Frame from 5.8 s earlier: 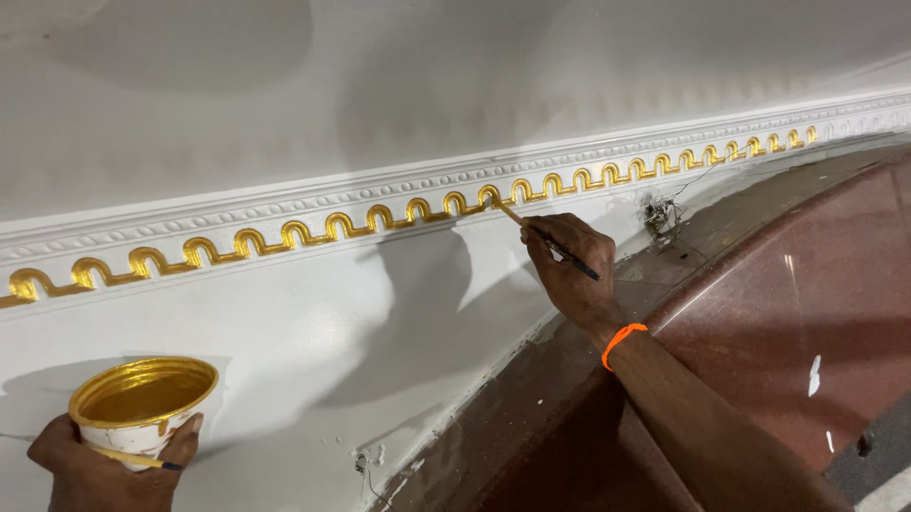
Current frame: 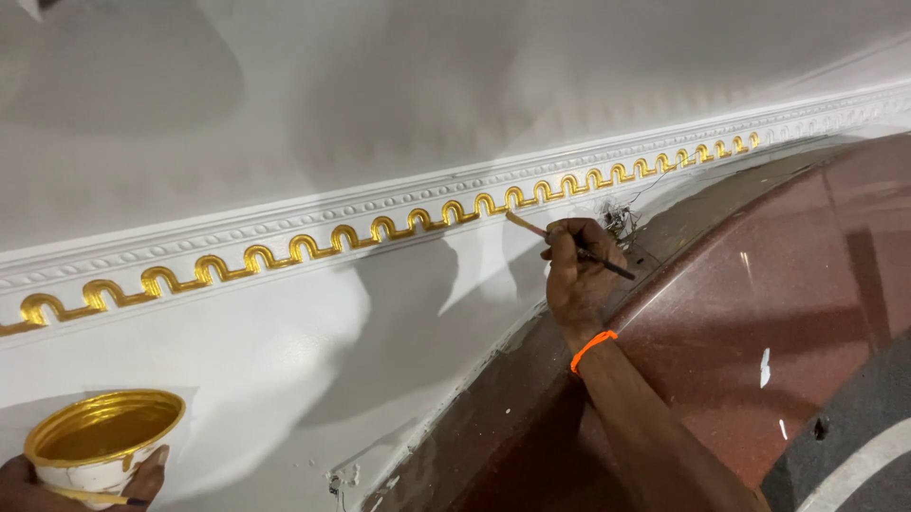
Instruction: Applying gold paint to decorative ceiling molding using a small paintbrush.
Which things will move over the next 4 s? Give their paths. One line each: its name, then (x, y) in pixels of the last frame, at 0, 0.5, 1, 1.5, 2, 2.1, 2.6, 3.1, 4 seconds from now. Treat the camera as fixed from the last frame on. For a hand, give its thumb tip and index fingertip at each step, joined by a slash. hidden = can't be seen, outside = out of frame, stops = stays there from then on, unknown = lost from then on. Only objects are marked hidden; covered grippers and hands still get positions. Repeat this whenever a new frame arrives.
white tub of gold paint: hidden hidden hidden (465, 400) (463, 392) (465, 393) (471, 379) (477, 384) (444, 402)
paintbrush with pink and black handle: (568, 246) (582, 312) (571, 327) (559, 331) (578, 327) (600, 319) (513, 257) (477, 303) (593, 258)
thin yellow paintbrush with dark blue end: hidden hidden hidden (438, 440) (440, 432) (443, 431) (448, 422) (454, 425) (421, 449)
right hand: (562, 224)/(553, 230) (564, 325)/(562, 297) (554, 336)/(559, 311) (537, 334)/(547, 309) (569, 319)/(556, 317) (594, 305)/(576, 303) (486, 278)/(487, 285) (461, 349)/(460, 350) (571, 249)/(557, 251)

